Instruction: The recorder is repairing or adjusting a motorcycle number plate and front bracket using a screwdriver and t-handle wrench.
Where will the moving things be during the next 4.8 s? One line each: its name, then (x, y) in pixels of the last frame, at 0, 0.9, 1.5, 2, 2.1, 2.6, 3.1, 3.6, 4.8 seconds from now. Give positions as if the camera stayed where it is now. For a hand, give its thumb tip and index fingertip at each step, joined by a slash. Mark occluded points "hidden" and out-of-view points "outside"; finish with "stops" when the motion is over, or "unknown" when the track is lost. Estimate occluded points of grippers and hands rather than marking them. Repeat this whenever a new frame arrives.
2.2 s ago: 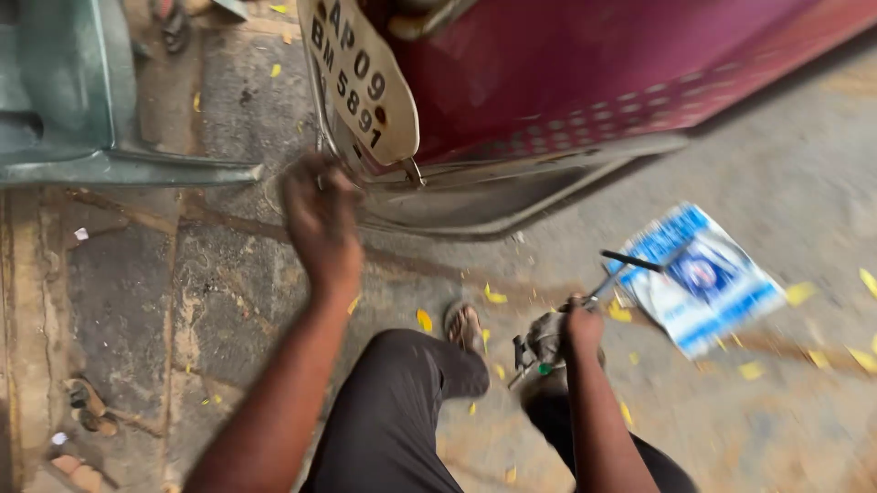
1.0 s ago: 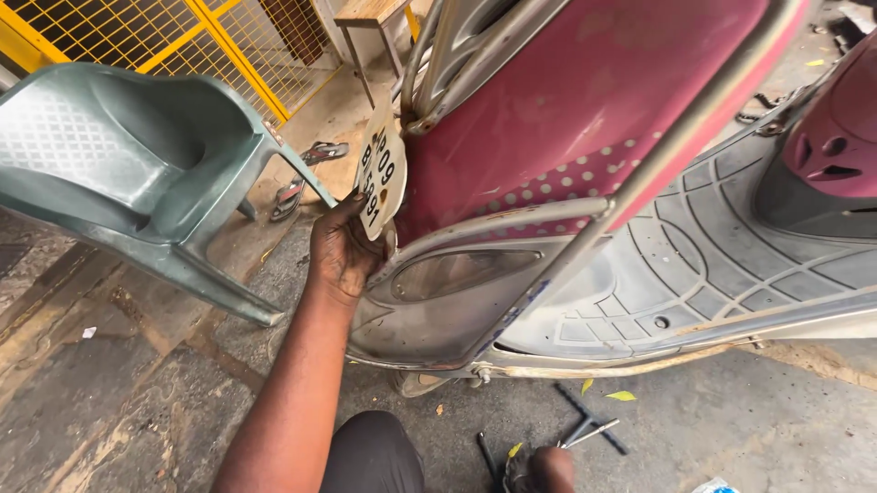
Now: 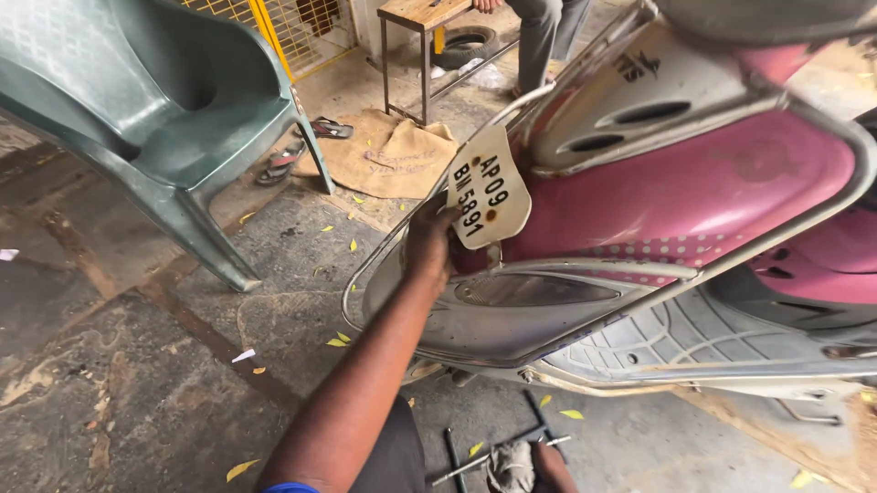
white number plate: (486, 189) (470, 205) stops
green-handled screwdriver: hidden (378, 341) (411, 103) (394, 117) (392, 114) (400, 126) (408, 137) hidden hidden
left hand: (456, 212)/(455, 198) (368, 356)/(371, 337) (418, 164)/(415, 148) (432, 161)/(431, 153) (430, 161)/(428, 151) (430, 165)/(429, 163) (429, 156)/(430, 154) (433, 185)/(438, 187) (434, 218)/(440, 211)
right hand: (566, 464)/(556, 458) (557, 456)/(559, 433) (378, 109)/(378, 89) (362, 133)/(380, 117) (361, 133)/(380, 115) (338, 96)/(365, 114) (348, 79)/(371, 110) (342, 120)/(365, 151) (338, 159)/(359, 177)

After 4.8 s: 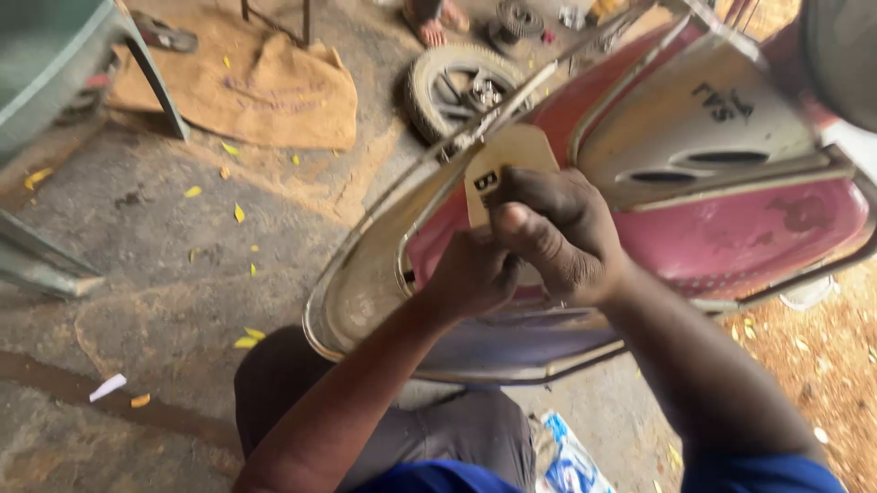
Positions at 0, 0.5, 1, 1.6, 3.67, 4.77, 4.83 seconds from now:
left hand: (520, 247)/(528, 238) (530, 248)/(527, 248) (517, 188)/(527, 173) (492, 150)/(494, 138) (388, 124)/(384, 116) (458, 100)/(436, 86) (469, 112)/(438, 86)
right hand: (506, 214)/(511, 233) (513, 206)/(510, 223) (541, 75)/(531, 119) (451, 57)/(462, 91) unknown

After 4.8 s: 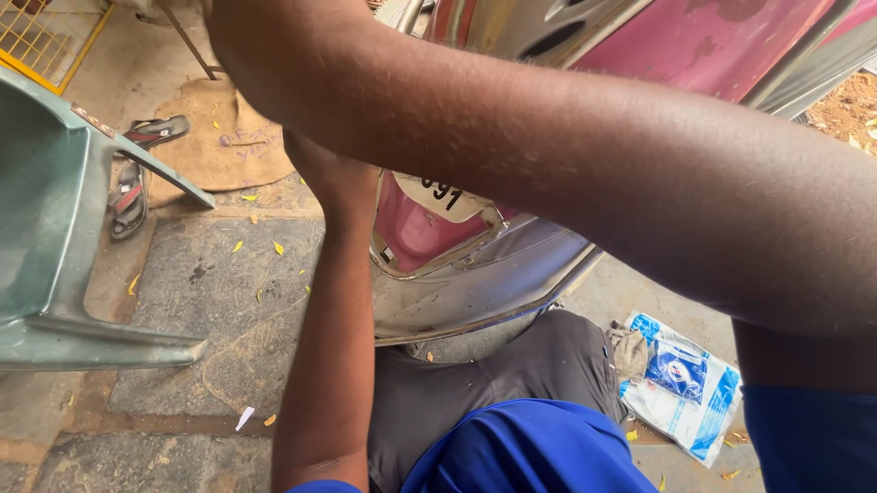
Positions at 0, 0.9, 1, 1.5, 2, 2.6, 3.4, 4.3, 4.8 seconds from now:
green-handled screwdriver: hidden (266, 100) (264, 110) (198, 50) (173, 68) (333, 126) (337, 131) (283, 107) (300, 132)
left hand: (371, 97)/(330, 87) (320, 100)/(318, 93) (308, 94)/(303, 90) (224, 47)/(226, 45) (172, 34)/(196, 62) (292, 113)/(292, 102) (340, 114)/(336, 100) (337, 113)/(316, 107) (328, 116)/(298, 92)
right hand: (233, 82)/(217, 49) (359, 213)/(315, 136) (443, 317)/(441, 268) (539, 401)/(528, 392) (535, 407)/(528, 398) (116, 165)/(108, 56) (203, 129)/(220, 129) (211, 114)/(190, 91) (199, 136)/(167, 110)

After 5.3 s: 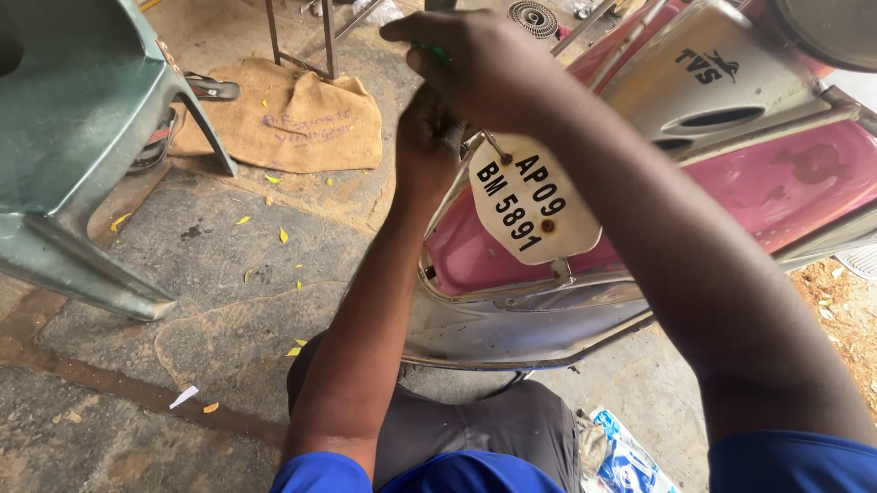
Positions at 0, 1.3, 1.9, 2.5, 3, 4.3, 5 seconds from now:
green-handled screwdriver: (455, 93) (443, 93) (410, 71) (440, 107) (462, 125) (456, 131) hidden
left hand: (468, 106)/(463, 84) (466, 109)/(456, 104) (473, 110)/(443, 86) (472, 121)/(460, 107) (458, 113)/(456, 107) (493, 141)/(489, 137) (444, 135)/(441, 124)
right hand: (407, 65)/(391, 30) (394, 88)/(373, 65) (401, 70)/(404, 45) (389, 90)/(381, 66) (388, 92)/(370, 73) (361, 59)/(383, 76) (358, 98)/(392, 73)

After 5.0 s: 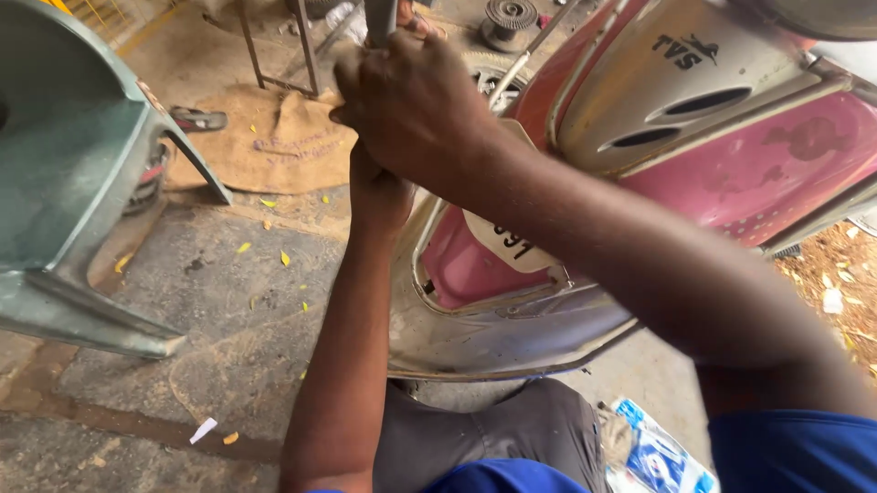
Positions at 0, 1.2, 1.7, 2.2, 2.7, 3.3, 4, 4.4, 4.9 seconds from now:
white number plate: (510, 236) (510, 236) (510, 236) (510, 236) (510, 236) (510, 236) (537, 210) (514, 237) (525, 287)
green-handled screwdriver: hidden (328, 115) (343, 123) (358, 132) hidden hidden (666, 188) (627, 232) (678, 256)
left hand: (414, 144)/(410, 132) (441, 156)/(403, 138) (429, 154)/(419, 144) (448, 153)/(416, 146) (473, 163)/(445, 117) (487, 191)/(461, 138) (482, 113)/(476, 122) (431, 198)/(421, 212) (447, 333)/(453, 344)
right hand: (315, 119)/(348, 89) (295, 94)/(327, 43) (349, 132)/(343, 117) (371, 151)/(335, 115) (383, 152)/(357, 111) (387, 133)/(382, 113) (750, 190)/(761, 178) (713, 249)/(716, 247) (734, 278)/(741, 271)

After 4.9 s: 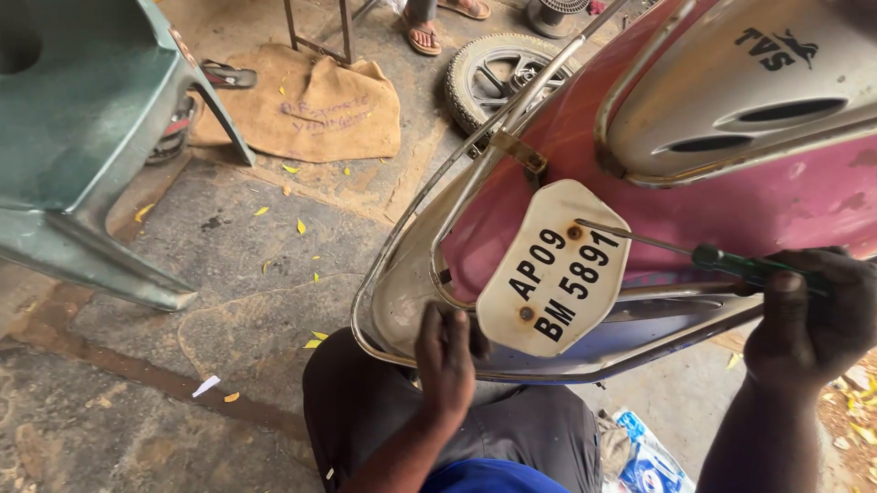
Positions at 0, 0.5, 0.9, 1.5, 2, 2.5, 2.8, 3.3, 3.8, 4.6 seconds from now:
white number plate: (552, 270) (554, 282) (615, 187) stops
green-handled screwdriver: (710, 257) (785, 264) (750, 231) (606, 314) (630, 433) (399, 424) (399, 424) (399, 424) (505, 471) (499, 356)
left hand: (466, 310)/(470, 322) (454, 286)/(454, 284) (466, 271)/(463, 275) (409, 216)/(398, 242) (166, 165)/(194, 175) (156, 148)/(196, 159) (173, 197)/(308, 217) (573, 144)/(618, 63) (555, 218)/(588, 167) (556, 118)/(594, 79)
right hand: (781, 279)/(790, 273) (845, 301)/(826, 283) (754, 247)/(749, 240) (692, 205)/(695, 169) (777, 242)/(774, 236) (309, 251)/(303, 268) (326, 304)/(316, 290) (407, 483)/(413, 477) (504, 456)/(501, 461) outside

